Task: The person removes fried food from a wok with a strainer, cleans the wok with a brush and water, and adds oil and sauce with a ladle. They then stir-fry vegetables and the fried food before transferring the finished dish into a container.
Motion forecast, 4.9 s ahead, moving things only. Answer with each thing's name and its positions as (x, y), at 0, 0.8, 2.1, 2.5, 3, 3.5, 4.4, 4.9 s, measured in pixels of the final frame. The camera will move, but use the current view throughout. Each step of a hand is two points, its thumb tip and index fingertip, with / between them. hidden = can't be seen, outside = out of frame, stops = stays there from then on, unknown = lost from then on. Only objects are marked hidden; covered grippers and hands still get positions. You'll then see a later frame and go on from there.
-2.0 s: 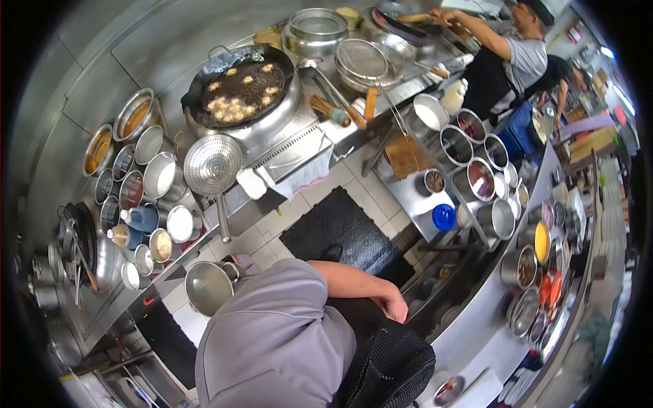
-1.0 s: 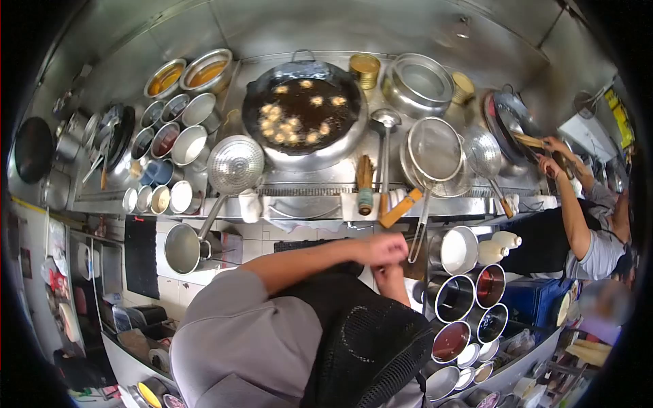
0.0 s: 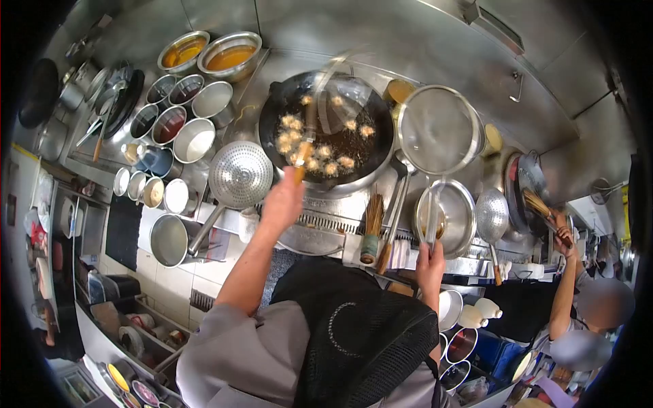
fine mesh strainer with metal handle: (439, 130) (354, 136) (409, 162) (462, 221) (471, 221) (496, 225) (449, 207) (449, 207)
wire skimmer with orange wooden handle: (337, 94) (282, 96) (345, 101) (423, 148) (434, 173) (433, 184) (447, 219) (447, 219)
folded white cloth: (248, 224) (248, 224) (248, 224) (248, 224) (248, 224) (248, 224) (248, 221) (258, 206)
golden fried food pieces: (318, 148) (323, 150) (409, 161) (464, 222) (449, 232) (449, 232) hidden hidden
left hand: (302, 183)/(292, 173) (250, 179)/(243, 170) (325, 199)/(315, 189) (385, 233)/(380, 224) (399, 249)/(391, 240) (403, 255)/(398, 247) (252, 226)/(237, 215) (257, 200)/(258, 191)
right hand: (424, 243)/(427, 242) (407, 195)/(409, 199) (416, 264)/(411, 270) (445, 299)/(449, 298) (445, 308)/(453, 299) (447, 311)/(451, 308) (392, 237)/(402, 227) (394, 221)/(404, 218)

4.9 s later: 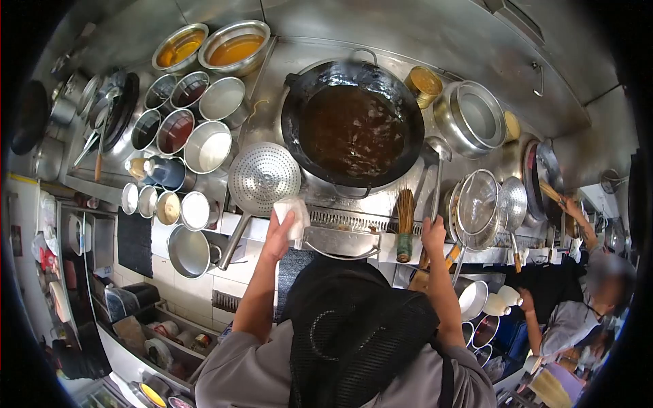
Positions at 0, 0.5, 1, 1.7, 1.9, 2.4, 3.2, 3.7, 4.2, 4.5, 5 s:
black two-handled wok: (353, 123) (353, 123) (353, 124) (353, 123) (353, 123) (353, 123) (354, 124) (353, 123) (352, 123) (356, 125) (379, 136)
steel ladle with wooden grip: (438, 181) (435, 192) (436, 193) (435, 196) (434, 196) (435, 196) (443, 198) (435, 118) (392, 84) (409, 77) (458, 104)
folded white cloth: (292, 216) (328, 201) (342, 190) (341, 190) (342, 191) (341, 191) (341, 191) (341, 191) (340, 192) (338, 195) (358, 210)
left hand: (291, 210)/(289, 199) (318, 187)/(334, 190) (346, 179)/(348, 179) (349, 182)/(350, 180) (348, 183)/(349, 181) (349, 184)/(350, 181) (350, 184)/(347, 180) (353, 182)/(352, 182) (349, 185)/(347, 179) (346, 188)/(345, 182) (364, 203)/(364, 198)
right hand: (427, 218)/(436, 213) (425, 232)/(430, 227) (425, 236)/(436, 229) (423, 238)/(431, 237) (422, 237)/(431, 237) (422, 237)/(431, 238) (428, 237)/(430, 246) (425, 174)/(433, 172) (398, 119)/(406, 127) (418, 114)/(428, 119) (457, 135)/(465, 145)

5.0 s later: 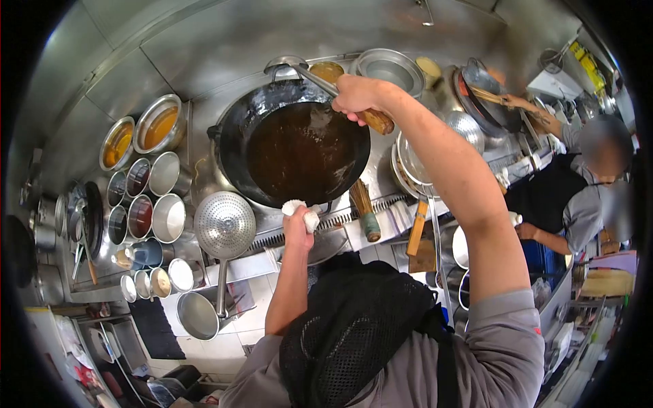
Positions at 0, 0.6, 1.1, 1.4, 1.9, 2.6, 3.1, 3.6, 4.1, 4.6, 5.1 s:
black two-handled wok: (294, 143) (342, 130) (369, 122) (375, 122) (382, 118) (407, 106) (439, 104) (409, 99) (284, 136) (268, 142) (263, 147)
steel ladle with wooden grip: (314, 80) (377, 71) (409, 74) (416, 76) (427, 80) (458, 83) (502, 109) (486, 99) (414, 83) (394, 91) (336, 134)
folded white cloth: (301, 213) (333, 200) (353, 192) (360, 190) (365, 188) (384, 177) (395, 172) (362, 167) (285, 210) (281, 205) (276, 207)
left hand: (305, 205)/(304, 201) (339, 192)/(337, 188) (361, 185)/(359, 181) (366, 183)/(366, 180) (374, 180)/(372, 174) (392, 172)/(388, 165) (403, 172)/(389, 157) (371, 168)/(358, 151) (290, 202)/(285, 197) (280, 195)/(282, 195) (274, 196)/(276, 194)
right hand: (336, 105)/(347, 108) (398, 104)/(406, 108) (423, 105)/(431, 110) (430, 107)/(438, 112) (437, 110)/(444, 116) (464, 116)/(468, 124) (499, 147)/(501, 152) (484, 151)/(483, 148) (412, 103)/(415, 106) (405, 100)/(402, 106) (382, 159)/(372, 165)

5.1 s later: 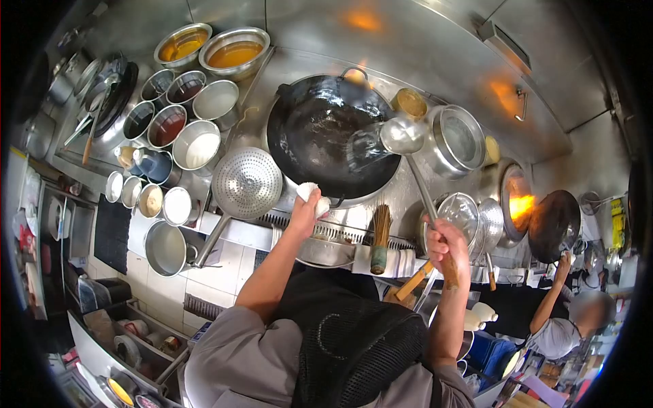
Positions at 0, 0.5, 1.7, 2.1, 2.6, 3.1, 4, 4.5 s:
steel ladle with wooden grip: (416, 173) (466, 158) (432, 163) (411, 206) (409, 200) stops
bamboo wok brush: (381, 239) (381, 239) (381, 239) (381, 239) (409, 193) (322, 161) (330, 131) (306, 115)
left hand: (318, 188)/(319, 186) (321, 191)/(321, 192) (322, 190)/(323, 188) (323, 191)/(322, 189) (321, 193)/(325, 190) (323, 200)/(326, 198) (316, 195)/(321, 195) (312, 190)/(320, 193)
right hand: (441, 218)/(429, 217) (463, 183)/(467, 181) (422, 213)/(428, 205) (396, 244)/(412, 230) (401, 219)/(417, 204) (329, 175)/(332, 155) (335, 149)/(342, 133) (311, 137)/(321, 127)

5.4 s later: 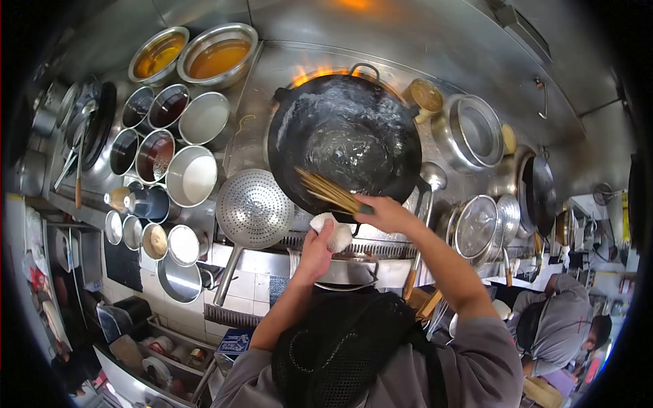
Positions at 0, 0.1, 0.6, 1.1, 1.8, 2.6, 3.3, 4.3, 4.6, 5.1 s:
black two-handled wok: (345, 146) (345, 149) (344, 150) (342, 145) (403, 152) (341, 148) (398, 166) (341, 149) stops
folded white cloth: (332, 231) (332, 231) (333, 232) (343, 250) (352, 246) (330, 230) (335, 255) (326, 226) (326, 230) (335, 233)
bamboo wok brush: (333, 193) (381, 196) (408, 260) (401, 194) (448, 200) (403, 267) (400, 214) (332, 130) (376, 127) (448, 89)
left hand: (329, 218)/(334, 215) (329, 218)/(333, 215) (339, 225)/(337, 217) (348, 242)/(331, 225) (358, 244)/(348, 222) (334, 214)/(331, 212) (342, 257)/(325, 240) (326, 210)/(326, 215) (325, 214)/(327, 216) (337, 219)/(334, 221)
right hand: (358, 215)/(357, 194) (402, 215)/(398, 194) (405, 282)/(419, 270) (408, 217)/(404, 203) (466, 229)/(447, 205) (404, 288)/(422, 267) (392, 234)/(409, 209) (354, 154)/(355, 129) (384, 153)/(390, 129) (441, 117)/(460, 102)

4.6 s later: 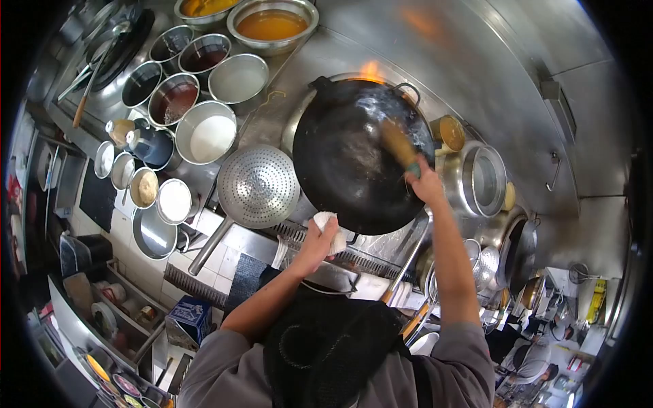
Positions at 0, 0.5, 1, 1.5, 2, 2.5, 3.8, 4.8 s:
steel ladle with wooden grip: (420, 243) (420, 243) (420, 243) (420, 243) (420, 243) (431, 245) (252, 41) (203, 126)
folded white cloth: (330, 232) (337, 237) (334, 238) (312, 245) (265, 251) (257, 246) stops
bamboo wok brush: (401, 148) (480, 138) (413, 164) (498, 181) (378, 260) stops
left hand: (334, 216)/(332, 218) (343, 223)/(337, 224) (336, 221)/(332, 221) (315, 231)/(315, 227) (266, 255)/(259, 235) (241, 258)/(221, 243) (200, 267)/(201, 266) (204, 258)/(205, 256)
right hand: (402, 175)/(414, 154) (466, 160)/(486, 153) (412, 203)/(414, 187) (471, 202)/(491, 191) (389, 273)/(404, 267) (412, 265)/(424, 259) (256, 76)/(264, 67) (236, 221)/(239, 200)

